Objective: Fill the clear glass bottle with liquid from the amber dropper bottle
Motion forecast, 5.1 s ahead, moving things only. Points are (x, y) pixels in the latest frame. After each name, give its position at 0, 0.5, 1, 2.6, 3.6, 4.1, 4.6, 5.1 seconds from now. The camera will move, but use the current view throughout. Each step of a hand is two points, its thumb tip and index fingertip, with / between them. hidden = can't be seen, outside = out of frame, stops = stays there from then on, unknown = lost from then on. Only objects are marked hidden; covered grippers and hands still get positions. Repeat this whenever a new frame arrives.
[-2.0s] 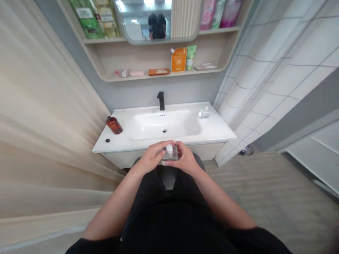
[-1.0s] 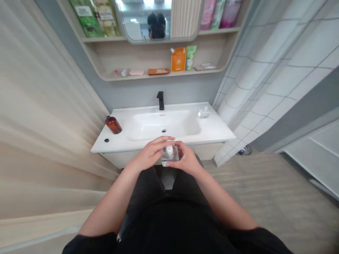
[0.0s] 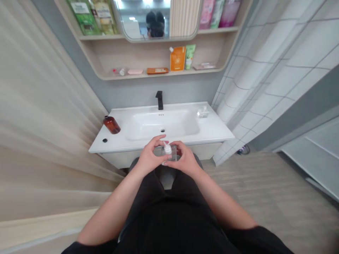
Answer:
clear square bottle: (169, 155) (170, 153) (190, 136) (205, 117) stops
white pump top: (167, 149) (167, 147) (192, 131) (207, 112) stops
amber bottle: (111, 124) (111, 124) (111, 124) (112, 122) (170, 126) (170, 128) stops
small black cap: (105, 140) (105, 140) (105, 140) hidden hidden (128, 128) (163, 122) (167, 121)
left hand: (170, 154)/(165, 136) (172, 152)/(167, 139) (156, 140)/(154, 131) (114, 125)/(97, 118) (112, 136)/(109, 130) (134, 129)/(132, 128) (168, 123)/(168, 121) (168, 123)/(166, 123)
right hand: (163, 164)/(170, 146) (163, 161)/(170, 145) (185, 137)/(194, 132) (180, 133)/(181, 132) (167, 133)/(170, 124) (166, 135)/(169, 124) stops

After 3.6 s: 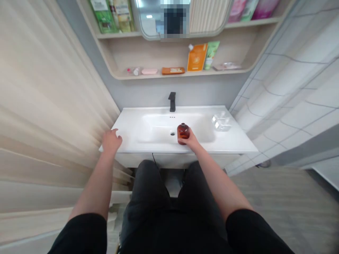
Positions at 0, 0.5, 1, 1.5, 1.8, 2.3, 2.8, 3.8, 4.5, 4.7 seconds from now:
amber bottle: (183, 133) (183, 135) (182, 137) (183, 138) (182, 137) (182, 138) (182, 137) hidden (233, 129) (232, 130)
small black cap: hidden (138, 132) (176, 129) (180, 129) (180, 129) (182, 130) (183, 131) hidden (240, 122) (239, 122)
left hand: (122, 137)/(120, 131) (144, 133)/(141, 131) (181, 129)/(180, 127) (181, 130)/(179, 129) (182, 128)/(180, 130) (180, 128)/(182, 120) (181, 132)/(183, 123) (163, 139)/(160, 141) stops

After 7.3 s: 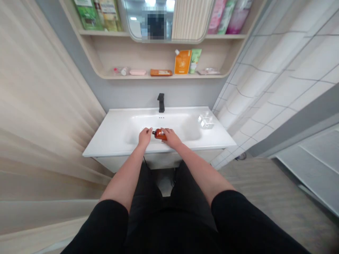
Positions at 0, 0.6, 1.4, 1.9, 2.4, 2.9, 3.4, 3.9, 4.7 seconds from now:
clear square bottle: (207, 123) (207, 123) (207, 123) (207, 123) (203, 120) (172, 136) (163, 144) (168, 153) (170, 156)
white pump top: (209, 117) (209, 117) (209, 117) (209, 117) (194, 123) (175, 129) (162, 136) (170, 148) (173, 152)
amber bottle: (161, 135) (166, 131) (218, 130) stops
small black cap: (153, 133) (118, 135) stops
left hand: (152, 128)/(150, 134) (121, 135)/(119, 134) (119, 136)/(114, 131) (121, 135)/(116, 132) (121, 135)/(115, 132) (154, 142)/(150, 126) (163, 147)/(159, 136) (170, 151)/(172, 144) (176, 155)/(169, 135)
right hand: (163, 141)/(160, 129) (163, 138)/(168, 126) (210, 132)/(224, 128) (213, 114)/(217, 112) (199, 111)/(204, 110) (175, 133)/(175, 127) (162, 155)/(163, 131) (165, 163)/(168, 145) (167, 167)/(170, 147)

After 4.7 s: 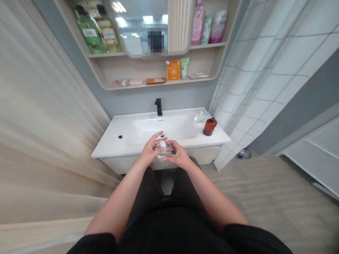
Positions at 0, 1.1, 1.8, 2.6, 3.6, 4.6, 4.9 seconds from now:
white pump top: (163, 144) (161, 144) (154, 137) (151, 139) (125, 140) (109, 140) (109, 140)
left hand: (167, 148)/(163, 133) (163, 148)/(160, 136) (157, 140)/(156, 133) (155, 141)/(153, 134) (129, 140)/(125, 138) (109, 142)/(100, 143) (144, 150)/(140, 138)
right hand: (162, 160)/(165, 143) (160, 161)/(164, 145) (160, 160)/(165, 144) (160, 159)/(165, 144) (161, 157)/(166, 143) (162, 152)/(167, 139) (160, 155)/(164, 141)

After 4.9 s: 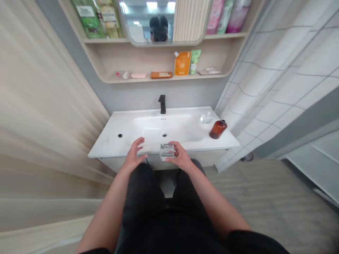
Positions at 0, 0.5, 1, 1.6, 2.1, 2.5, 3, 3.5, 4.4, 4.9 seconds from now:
clear square bottle: (167, 151) (164, 152) (155, 153) (147, 130) (152, 124) (154, 127) stops
amber bottle: (218, 129) (218, 129) (218, 129) (182, 127) (168, 129) stops
left hand: (147, 154)/(141, 140) (164, 162)/(161, 145) (156, 160)/(152, 145) (149, 136)/(146, 126) (153, 128)/(150, 121) (155, 131)/(152, 123) stops
right hand: (164, 160)/(168, 144) (170, 159)/(173, 140) (213, 131)/(228, 125) (178, 132)/(182, 123) (166, 135)/(167, 128) (166, 136)/(166, 128) (166, 137)/(166, 129) stops

